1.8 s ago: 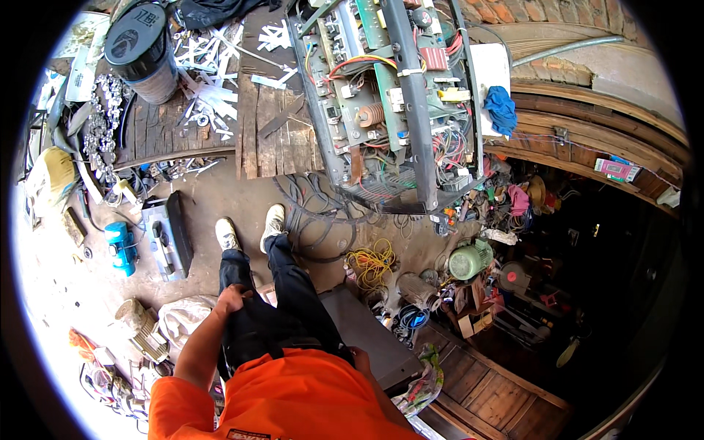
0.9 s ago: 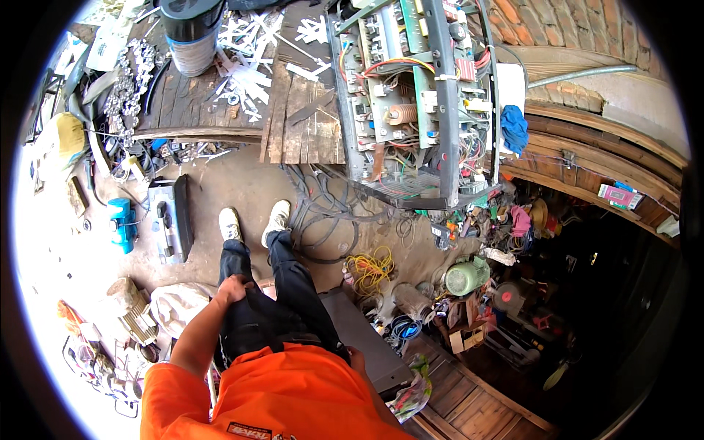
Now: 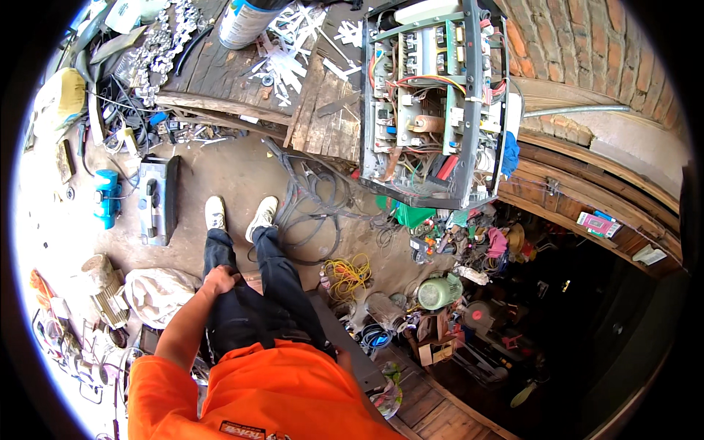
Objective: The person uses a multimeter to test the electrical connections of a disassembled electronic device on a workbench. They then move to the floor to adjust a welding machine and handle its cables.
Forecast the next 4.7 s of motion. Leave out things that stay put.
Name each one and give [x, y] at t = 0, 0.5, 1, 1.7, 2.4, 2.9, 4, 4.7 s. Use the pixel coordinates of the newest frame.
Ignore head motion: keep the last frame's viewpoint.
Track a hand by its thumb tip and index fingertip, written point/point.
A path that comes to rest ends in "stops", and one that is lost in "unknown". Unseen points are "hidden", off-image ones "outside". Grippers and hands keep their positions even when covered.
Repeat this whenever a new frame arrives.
blue-capped welder control knob: hidden hidden hidden [450, 212] [450, 212] [450, 212] [459, 217] [449, 241]
left hand: [239, 277]/[234, 273] [255, 293]/[229, 275] [237, 279]/[226, 273] [175, 272]/[168, 272] [185, 252]/[183, 255] [229, 247]/[229, 241] [469, 202]/[490, 198] [461, 225]/[481, 231]
right hand: [329, 347]/[327, 343] [360, 348]/[362, 346] [352, 331]/[349, 329] [303, 332]/[299, 333] [294, 340]/[285, 345] [305, 263]/[301, 271] [328, 197]/[323, 197] [325, 203]/[321, 201]

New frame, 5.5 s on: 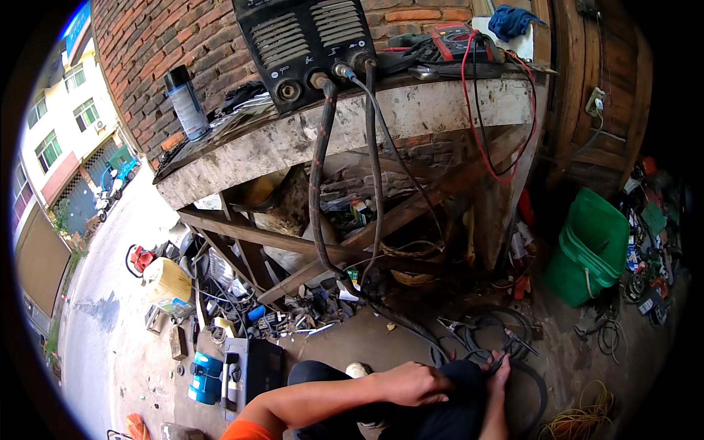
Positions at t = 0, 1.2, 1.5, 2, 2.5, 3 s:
TIG welding torch with sleeved hose: [493, 364] [479, 358] [486, 360] [484, 365] [481, 361] [470, 341]
left hand: [443, 400]/[450, 388] [425, 397]/[435, 382] [342, 177]/[359, 149] [281, 6]/outside [370, 285]/[394, 256] [423, 409]/[430, 396]
right hand: [511, 353]/[495, 351] [493, 344]/[479, 347] [500, 351]/[487, 350] [499, 358]/[485, 356] [492, 346]/[479, 350] [475, 331]/[466, 342]

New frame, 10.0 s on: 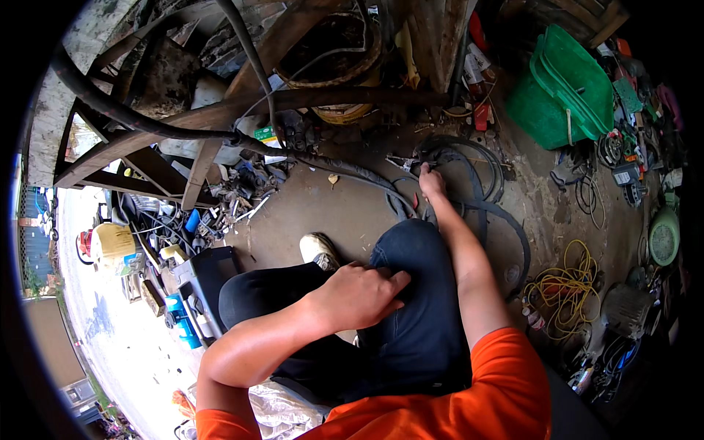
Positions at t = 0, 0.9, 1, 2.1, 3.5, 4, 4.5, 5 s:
TIG welding torch with sleeved hose: [426, 173] [426, 175] [425, 173] [485, 232] [492, 224] stops
metal ground clamp with cable: [401, 163] [401, 163] [401, 163] [401, 163] [401, 163] [404, 171] [410, 155] [410, 181]
left hand: [399, 304]/[398, 281] [399, 305]/[402, 280] [399, 305]/[402, 280] [397, 323]/[410, 286] [385, 328]/[400, 294] [383, 325]/[405, 281] [388, 327]/[406, 282] [390, 329]/[404, 290]
right hand: [425, 162]/[424, 177] [425, 162]/[422, 181] [425, 162]/[422, 181] [476, 236]/[478, 250] [426, 236]/[430, 234] [436, 157]/[430, 146] [437, 144]/[436, 136] [426, 202]/[422, 197]

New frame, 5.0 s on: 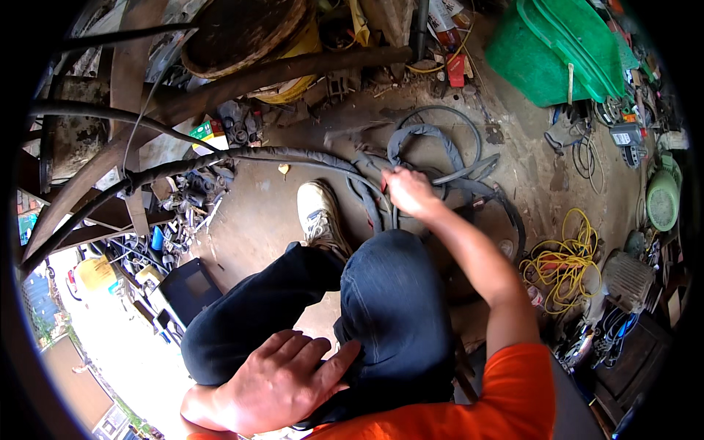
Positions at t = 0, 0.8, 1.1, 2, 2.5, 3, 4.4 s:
metal ground clamp with cable: [372, 161] [352, 131] [356, 127] stops
left hand: [349, 382]/[358, 343] [340, 381]/[346, 345] [343, 381]/[349, 344] [351, 378]/[360, 342] [365, 379]/[374, 342] [377, 391]/[390, 354] [368, 328]/[382, 288]
right hand: [396, 180]/[391, 174] [382, 162]/[387, 166] [380, 166]/[384, 159] [416, 115]/[422, 103] [404, 241]/[403, 227] [366, 285]/[369, 270] [364, 283]/[372, 268]

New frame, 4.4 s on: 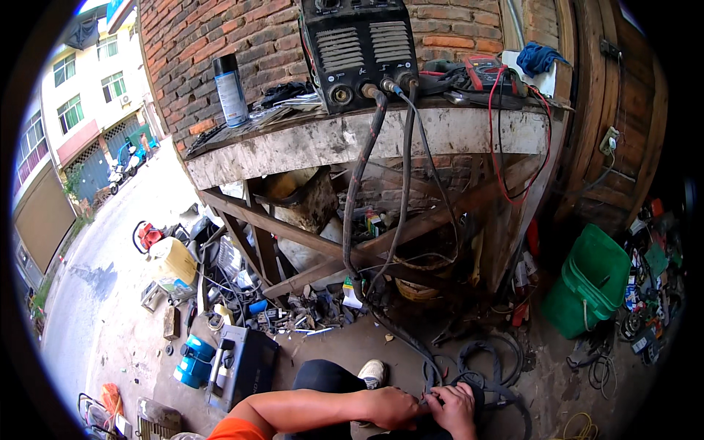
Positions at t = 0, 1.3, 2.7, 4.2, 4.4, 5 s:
TIG welding torch with sleeved hose: hidden [495, 397] [482, 372] [457, 359] stops
left hand: [410, 425]/[431, 406] [394, 427]/[407, 409] [379, 435]/[395, 416] [382, 435]/[390, 419] stops
right hand: [426, 395]/[433, 391] [507, 390]/[502, 390] [478, 369]/[476, 370] [459, 347]/[453, 366] stops

